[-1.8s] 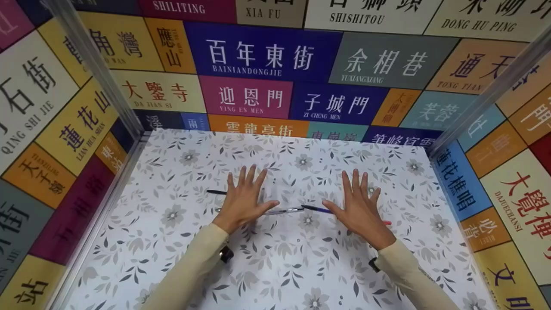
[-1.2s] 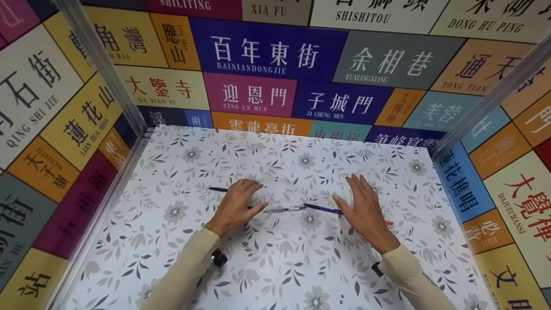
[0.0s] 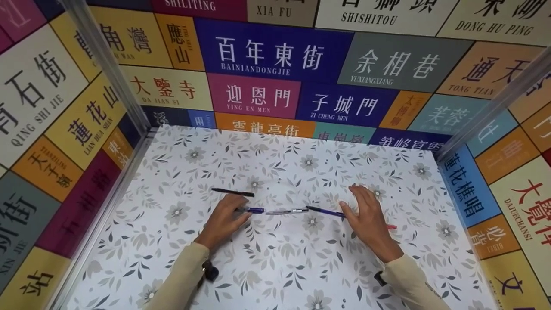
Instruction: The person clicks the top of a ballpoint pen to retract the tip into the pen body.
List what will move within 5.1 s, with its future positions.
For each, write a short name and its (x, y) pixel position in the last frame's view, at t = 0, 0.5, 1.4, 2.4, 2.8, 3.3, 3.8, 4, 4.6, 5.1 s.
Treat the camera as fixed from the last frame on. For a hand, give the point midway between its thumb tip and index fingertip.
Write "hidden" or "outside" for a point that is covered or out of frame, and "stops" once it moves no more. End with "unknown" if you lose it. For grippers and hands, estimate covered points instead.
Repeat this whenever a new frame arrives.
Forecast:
blue and silver click pen: (244, 209) (244, 209) (244, 210) (245, 209) (252, 210) (263, 209) (272, 209) (275, 209) (286, 208) (293, 209)
left hand: (255, 204) (252, 204) (249, 205) (250, 207) (257, 208) (267, 208) (276, 208) (279, 208) (291, 207) (299, 207)
right hand: (351, 191) (354, 194) (357, 197) (355, 199) (354, 200) (351, 200) (345, 201) (344, 201) (338, 201) (333, 200)

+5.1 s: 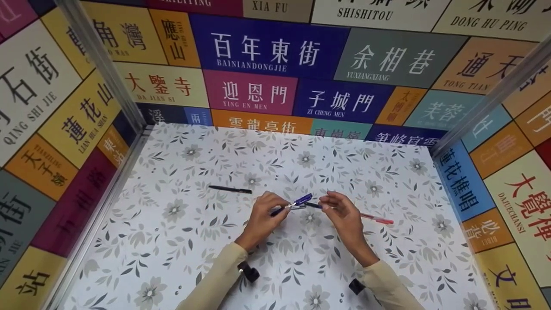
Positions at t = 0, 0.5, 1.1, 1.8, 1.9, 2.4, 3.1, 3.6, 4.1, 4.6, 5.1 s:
blue and silver click pen: (291, 205) (297, 206) (301, 206) (303, 206) (303, 206) (307, 210) (309, 214) stops
left hand: (296, 203) (302, 204) (305, 203) (308, 206) (309, 206) (312, 210) (314, 213) stops

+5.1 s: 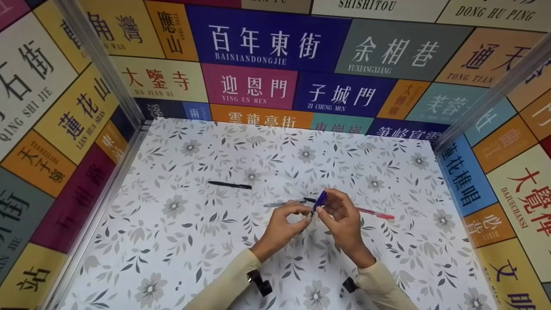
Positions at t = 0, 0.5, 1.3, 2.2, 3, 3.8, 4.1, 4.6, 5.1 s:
blue and silver click pen: (312, 213) (313, 214) (308, 212) (284, 208) (269, 210) (253, 209) (247, 209) (243, 208) (241, 208)
left hand: (318, 209) (319, 211) (313, 208) (289, 206) (274, 208) (259, 209) (254, 209) (250, 208) (244, 207)
right hand: (326, 196) (327, 198) (329, 195) (337, 205) (350, 209) (354, 212) (354, 212) (357, 213) (361, 214)

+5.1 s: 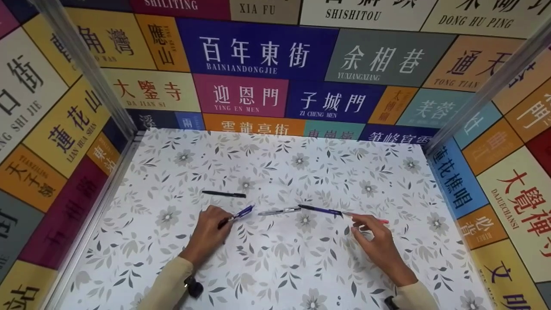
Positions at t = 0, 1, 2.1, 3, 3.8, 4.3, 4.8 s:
left hand: (238, 217) (236, 213) (236, 200) (234, 194) (232, 192) stops
right hand: (356, 219) (357, 222) (361, 226) (369, 228) stops

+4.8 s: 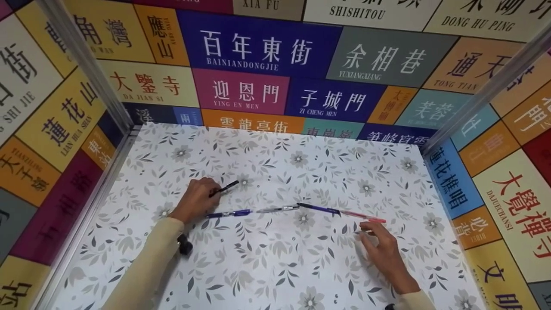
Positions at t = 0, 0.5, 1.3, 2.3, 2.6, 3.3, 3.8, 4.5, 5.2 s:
black ballpoint pen: (220, 190) (230, 192) (241, 198) (256, 205) (262, 209) (270, 214) (277, 218) (286, 224) (293, 229)
left hand: (227, 189) (236, 190) (248, 196) (263, 204) (269, 207) (279, 211) (285, 214) (294, 220) (301, 225)
right hand: (365, 226) (362, 225) (359, 225) (351, 224) (346, 224) (331, 224) (325, 221) (320, 220) (317, 218)

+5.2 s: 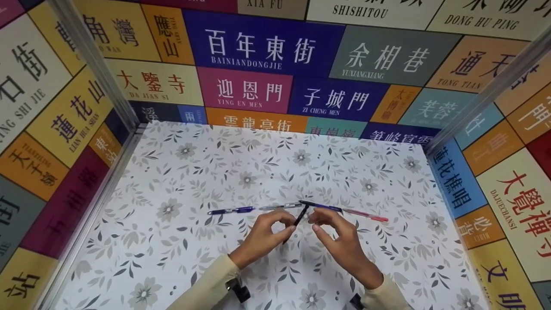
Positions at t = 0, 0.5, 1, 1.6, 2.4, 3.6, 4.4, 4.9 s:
black ballpoint pen: (295, 225) (300, 228) (304, 230) (305, 230) (307, 233) (311, 232) stops
left hand: (303, 222) (308, 225) (311, 226) (312, 227) (315, 230) (319, 229) stops

